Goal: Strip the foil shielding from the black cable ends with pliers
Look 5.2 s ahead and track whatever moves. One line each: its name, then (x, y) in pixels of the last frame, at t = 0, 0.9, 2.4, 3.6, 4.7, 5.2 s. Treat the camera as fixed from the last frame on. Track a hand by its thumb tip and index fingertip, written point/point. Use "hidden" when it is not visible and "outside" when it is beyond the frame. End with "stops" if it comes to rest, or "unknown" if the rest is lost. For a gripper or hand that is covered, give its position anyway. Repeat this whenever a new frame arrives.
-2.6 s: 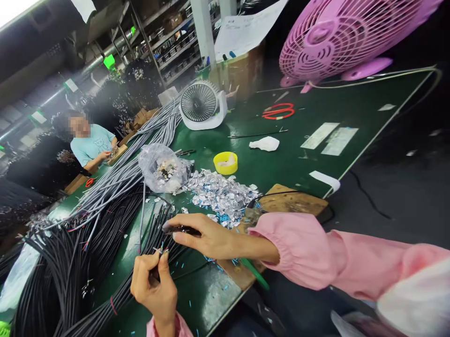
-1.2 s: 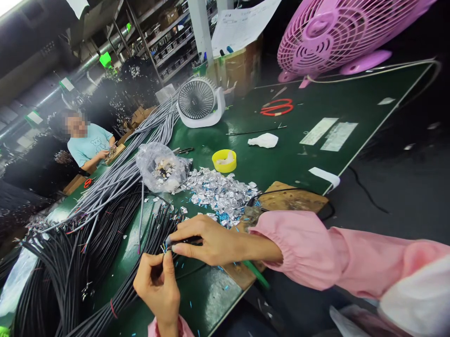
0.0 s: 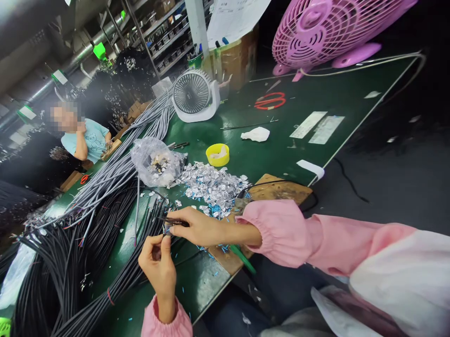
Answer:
small dark cutting pliers: (176, 223) (180, 224) (177, 219) (181, 231) stops
black cable: (160, 246) (165, 251) (159, 248) (160, 252) (159, 249) (152, 253)
left hand: (164, 235)/(169, 245) (173, 237)/(177, 253) (163, 238)/(169, 247) (161, 252)/(159, 248) (154, 239)/(169, 258) (157, 243)/(158, 251)
right hand: (172, 228)/(177, 236) (171, 230)/(178, 234) (164, 231)/(169, 235) (164, 236)/(163, 244) (165, 231)/(165, 236) (165, 235)/(162, 237)

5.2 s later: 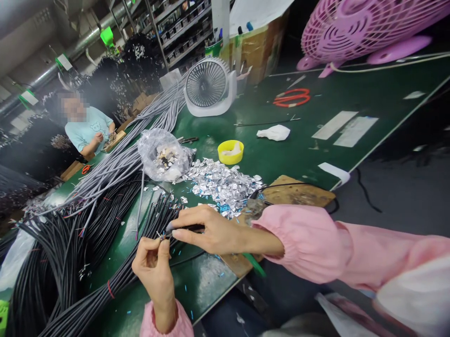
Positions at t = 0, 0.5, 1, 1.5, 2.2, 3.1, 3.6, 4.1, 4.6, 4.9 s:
small dark cutting pliers: (190, 228) (191, 227) (187, 224) (185, 217) (186, 219) (182, 223) (184, 231) (183, 208) (192, 204) (190, 230)
black cable: (157, 249) (159, 249) (167, 247) (165, 245) (165, 247) (166, 243) (166, 244) stops
left hand: (163, 239)/(163, 247) (165, 237)/(167, 250) (176, 235)/(181, 245) (177, 235)/(178, 246) (177, 236)/(178, 250) (177, 232)/(178, 245) (177, 232)/(177, 244) (176, 234)/(179, 245) (174, 234)/(178, 250) (172, 232)/(177, 246)
right hand: (173, 231)/(168, 233) (173, 230)/(170, 236) (173, 234)/(178, 230) (171, 228)/(182, 233) (168, 231)/(180, 234) (174, 225)/(183, 231) (173, 218)/(183, 227) (165, 221)/(181, 228) (173, 199)/(183, 209) (176, 222)/(175, 226)

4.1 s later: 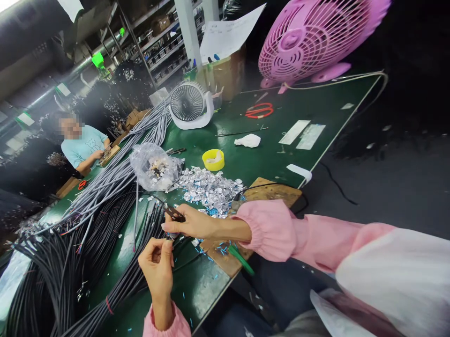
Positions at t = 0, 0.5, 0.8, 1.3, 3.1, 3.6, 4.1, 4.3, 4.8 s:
small dark cutting pliers: (174, 214) (181, 210) (180, 234) (183, 227) (178, 220) (178, 223) (178, 207) (178, 205) (176, 216)
black cable: hidden hidden hidden hidden hidden hidden hidden (167, 240) (156, 244)
left hand: (169, 240)/(173, 250) (167, 239)/(171, 255) (164, 237)/(171, 251) (169, 240)/(173, 252) (162, 236)/(169, 252) (165, 237)/(172, 245) (171, 233)/(174, 243) (170, 239)/(173, 239) (159, 234)/(162, 236)
right hand: (158, 227)/(173, 234) (163, 207)/(174, 215) (168, 228)/(167, 232) (167, 232)/(181, 238) (166, 234)/(158, 228) (170, 231)/(159, 225) (173, 210)/(162, 209) (169, 206)/(158, 207) (166, 221)/(167, 224)

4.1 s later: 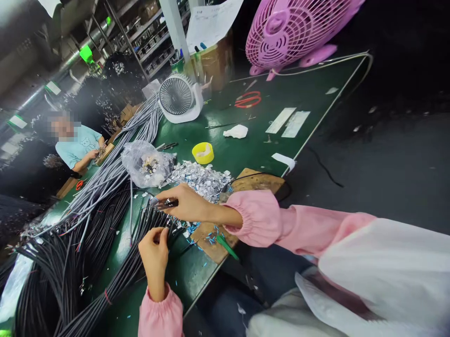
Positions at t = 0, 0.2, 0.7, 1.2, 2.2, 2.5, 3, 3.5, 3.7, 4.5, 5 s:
small dark cutting pliers: (167, 203) (167, 202) (166, 212) (167, 222) (168, 224) (166, 221) (166, 233) (164, 240) (159, 228) (164, 222) (165, 207)
black cable: hidden (161, 234) (148, 240) (147, 247) (145, 246) (146, 246) (149, 248) (151, 247) (152, 241) (150, 243) (146, 242)
left hand: (164, 228)/(167, 237) (164, 234)/(166, 233) (149, 231)/(154, 232) (151, 234)/(154, 238) (149, 234)/(153, 239) (147, 234)/(159, 245) (154, 236)/(164, 247) (155, 234)/(160, 240) (154, 233)/(161, 240) (153, 233)/(158, 238) (150, 229)/(153, 230)
right hand: (162, 207)/(152, 206) (159, 203)/(148, 204) (156, 217)/(158, 220) (154, 228)/(152, 226) (156, 228)/(155, 230) (153, 229)/(153, 226) (157, 230)/(157, 234) (158, 233)/(163, 236) (157, 227)/(161, 231) (161, 229)/(164, 231) (155, 210)/(164, 219)

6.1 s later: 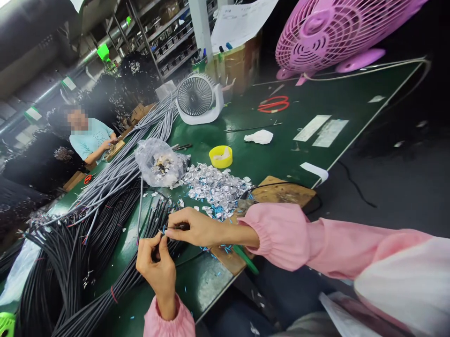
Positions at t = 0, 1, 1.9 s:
right hand: (165, 231)/(174, 237) (166, 227)/(160, 229) (166, 227)/(163, 227)

